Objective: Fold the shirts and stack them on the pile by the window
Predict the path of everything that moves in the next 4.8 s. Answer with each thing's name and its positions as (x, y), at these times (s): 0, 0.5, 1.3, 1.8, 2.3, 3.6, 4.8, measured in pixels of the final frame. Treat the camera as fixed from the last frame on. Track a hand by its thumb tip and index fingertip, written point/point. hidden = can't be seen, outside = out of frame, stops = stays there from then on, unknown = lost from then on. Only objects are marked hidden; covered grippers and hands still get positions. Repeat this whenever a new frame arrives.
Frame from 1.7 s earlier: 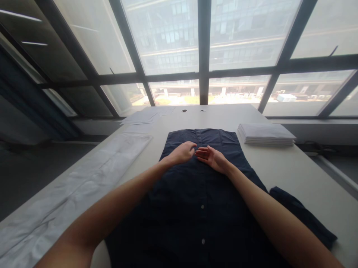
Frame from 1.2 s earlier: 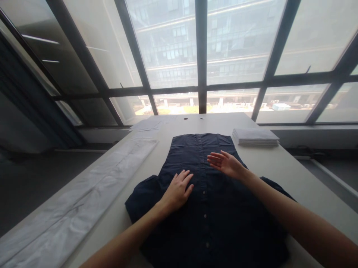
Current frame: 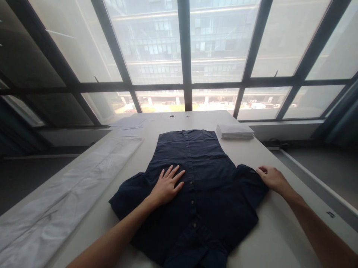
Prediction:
right hand: (257, 169)/(256, 172) (255, 175)/(253, 173) (226, 180)/(223, 167) (220, 181)/(221, 166) (211, 177)/(215, 164) (214, 177)/(217, 166) (216, 178)/(218, 167)

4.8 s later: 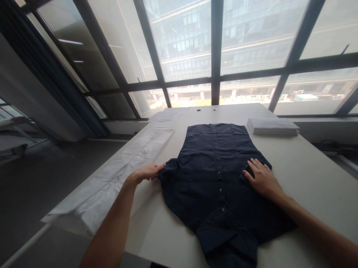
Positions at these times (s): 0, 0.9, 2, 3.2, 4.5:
navy blue button-up shirt: (219, 180) (220, 179) (220, 168) (220, 173) (221, 174)
left hand: (167, 165)/(159, 176) (197, 176)/(198, 163) (199, 166)/(200, 155) (203, 171)/(203, 159) (201, 170)/(205, 160)
right hand: (245, 171)/(248, 161) (245, 170)/(248, 161) (237, 163)/(239, 154) (239, 166)/(240, 156) (242, 167)/(240, 158)

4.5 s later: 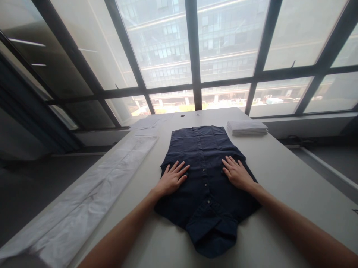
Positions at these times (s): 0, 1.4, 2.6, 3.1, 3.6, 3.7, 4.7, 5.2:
left hand: (187, 176)/(190, 166) (198, 201)/(202, 194) (194, 207)/(201, 198) (198, 206)/(210, 204) (202, 213)/(212, 195) (201, 212)/(209, 192) (201, 212)/(208, 193) (174, 169)/(178, 166)
right hand: (224, 168)/(222, 160) (223, 186)/(218, 186) (228, 206)/(220, 197) (226, 197)/(218, 193) (218, 198)/(209, 182) (218, 198)/(213, 181) (211, 212)/(210, 217) (220, 223)/(229, 228)

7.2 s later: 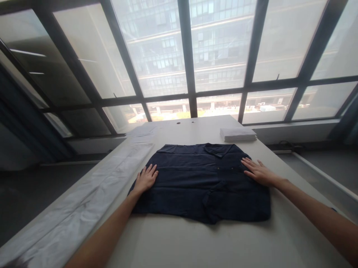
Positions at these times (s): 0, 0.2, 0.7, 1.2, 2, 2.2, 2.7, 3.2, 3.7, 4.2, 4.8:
left hand: (156, 171)/(156, 165) (156, 172)/(155, 165) (157, 172)/(156, 165) (157, 171)/(156, 165) (164, 176)/(163, 167) unknown
right hand: (245, 172)/(240, 162) (246, 169)/(242, 161) (245, 170)/(242, 162) (247, 173)/(244, 164) (246, 174)/(242, 166) (247, 173)/(243, 164) (249, 171)/(245, 165) (250, 171)/(245, 164) (249, 171)/(245, 168) (254, 165)/(252, 165) (252, 222)/(248, 215)

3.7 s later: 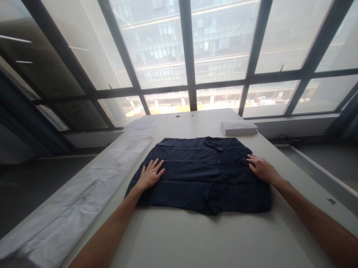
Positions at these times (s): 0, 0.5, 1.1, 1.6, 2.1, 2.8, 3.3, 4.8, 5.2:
navy blue button-up shirt: (202, 173) (202, 173) (203, 173) (203, 173) (200, 162) stops
left hand: (164, 169)/(163, 161) (157, 173)/(157, 170) (132, 209)/(134, 196) (133, 193)/(133, 194) (137, 162)/(134, 170) (145, 165)/(142, 164) (147, 167)/(149, 163) (208, 179)/(210, 165) (208, 179)/(209, 165)
right hand: (250, 164)/(245, 161) (256, 158)/(253, 158) (253, 213)/(248, 206) (258, 207)/(252, 207) (245, 172)/(243, 169) (244, 164)/(241, 158) (242, 164)/(240, 160) (235, 168)/(229, 161) (204, 171)/(201, 161)

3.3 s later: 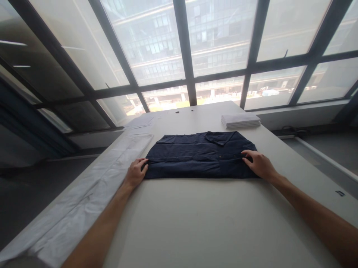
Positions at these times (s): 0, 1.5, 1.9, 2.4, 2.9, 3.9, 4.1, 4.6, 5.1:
left hand: (147, 164)/(149, 161) (209, 174)/(211, 160) stops
right hand: (244, 158)/(241, 153) (236, 162)/(230, 156) (205, 166)/(202, 156) (208, 168)/(207, 157) (233, 168)/(228, 155) stops

